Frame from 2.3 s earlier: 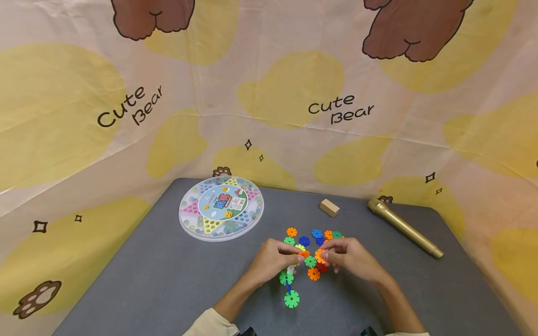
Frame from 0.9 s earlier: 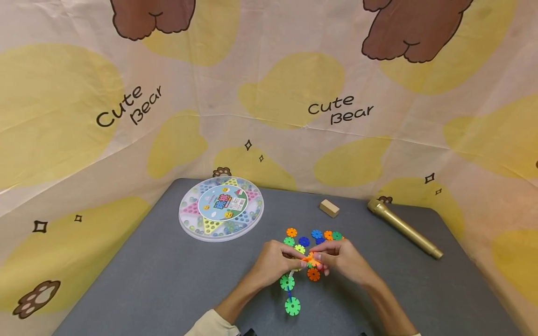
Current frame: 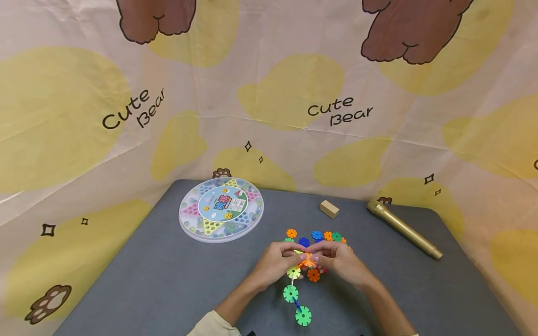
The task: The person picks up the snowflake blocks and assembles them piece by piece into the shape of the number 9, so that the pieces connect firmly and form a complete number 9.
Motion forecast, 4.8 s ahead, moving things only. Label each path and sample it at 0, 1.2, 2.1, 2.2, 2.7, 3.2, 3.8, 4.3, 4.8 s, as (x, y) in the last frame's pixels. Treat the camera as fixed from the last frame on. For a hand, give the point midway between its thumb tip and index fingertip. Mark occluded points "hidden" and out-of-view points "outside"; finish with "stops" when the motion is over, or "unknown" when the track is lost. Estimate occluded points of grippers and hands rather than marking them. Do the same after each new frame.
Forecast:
red snowflake block: hidden (321, 266) (321, 265) (320, 263) (315, 256) (312, 255) (311, 256) stops
right hand: (306, 256) (316, 266) (317, 268) (315, 265) (313, 258) (311, 259) (309, 259) stops

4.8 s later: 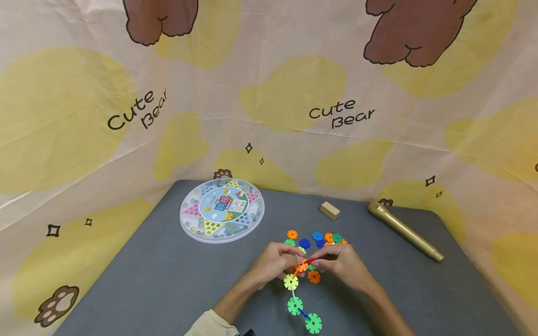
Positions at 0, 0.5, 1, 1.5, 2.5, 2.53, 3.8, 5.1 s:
red snowflake block: (309, 260) (306, 259) (299, 254) (299, 255) (304, 259) (304, 259) (306, 266) (304, 259)
orange snowflake block: (314, 277) (314, 277) (313, 277) (317, 278) (315, 259) (315, 259) (314, 267) (312, 262)
left hand: (302, 258) (303, 263) (298, 258) (298, 259) (299, 262) (300, 262) (304, 269) (302, 263)
right hand: (308, 263) (305, 264) (307, 276) (310, 282) (313, 259) (312, 259) (309, 263) (305, 256)

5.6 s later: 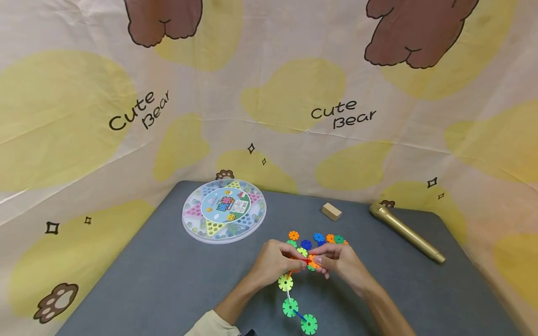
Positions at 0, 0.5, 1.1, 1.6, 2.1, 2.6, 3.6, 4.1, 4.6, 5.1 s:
chain of snowflake blocks: (286, 284) (287, 282) (287, 281) (289, 284) (291, 293) (288, 297) stops
red snowflake block: (307, 260) (306, 259) (306, 257) (305, 259) (302, 265) (299, 267) stops
left hand: (304, 265) (303, 262) (304, 260) (305, 261) (303, 253) (303, 258) stops
right hand: (308, 257) (308, 255) (310, 254) (310, 252) (307, 256) (308, 254) (306, 265) (311, 281) (311, 272) (312, 263)

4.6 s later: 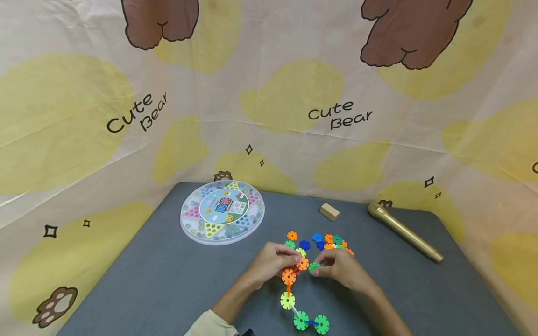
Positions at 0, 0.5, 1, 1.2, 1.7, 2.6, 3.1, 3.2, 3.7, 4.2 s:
chain of snowflake blocks: (288, 300) (289, 299) (291, 298) (290, 299) (290, 300) (290, 300) (298, 303) (296, 302) (287, 302) (280, 300)
green snowflake block: (314, 268) (313, 261) (311, 257) (310, 257) (308, 259) (308, 259) (308, 257) (307, 258) (305, 259) (301, 258)
right hand: (310, 272) (311, 263) (308, 261) (307, 260) (305, 262) (305, 262) (307, 259) (306, 261) (303, 263) (321, 253)

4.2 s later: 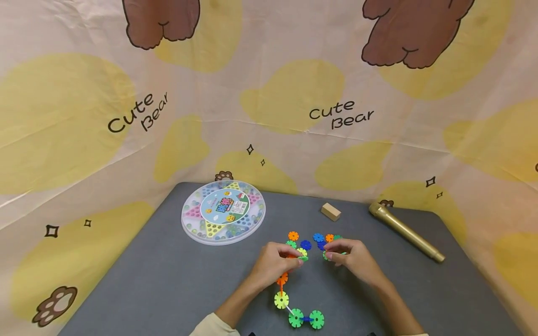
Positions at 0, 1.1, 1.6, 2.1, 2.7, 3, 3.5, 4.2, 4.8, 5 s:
chain of snowflake blocks: (282, 300) (294, 301) (291, 300) (288, 301) (287, 299) (286, 299) (286, 302) (285, 303) (289, 301) (294, 305)
orange snowflake block: hidden (350, 253) (353, 253) (342, 247) (315, 250) (313, 254) (312, 257) (312, 261) (309, 256) (311, 256)
right hand: (322, 253) (344, 254) (348, 256) (338, 249) (313, 250) (310, 252) (309, 255) (307, 258) (308, 252) (309, 252)

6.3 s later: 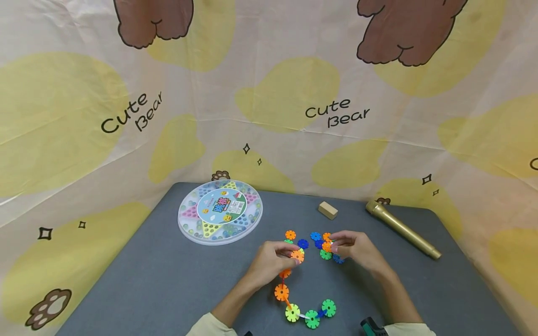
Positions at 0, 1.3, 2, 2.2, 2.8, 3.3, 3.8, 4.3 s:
chain of snowflake blocks: (290, 308) (290, 309) (289, 310) (293, 308) (300, 308) (300, 308) (300, 312) (300, 315)
orange snowflake block: (282, 292) (282, 293) (281, 293) (283, 293) (288, 293) (288, 293) (288, 296) (289, 301)
green snowflake block: hidden (336, 254) (329, 252) (323, 253) (310, 255) (308, 253) (308, 255) (305, 258)
right hand: (328, 244) (332, 255) (327, 254) (322, 255) (309, 258) (308, 258) (307, 259) (305, 262)

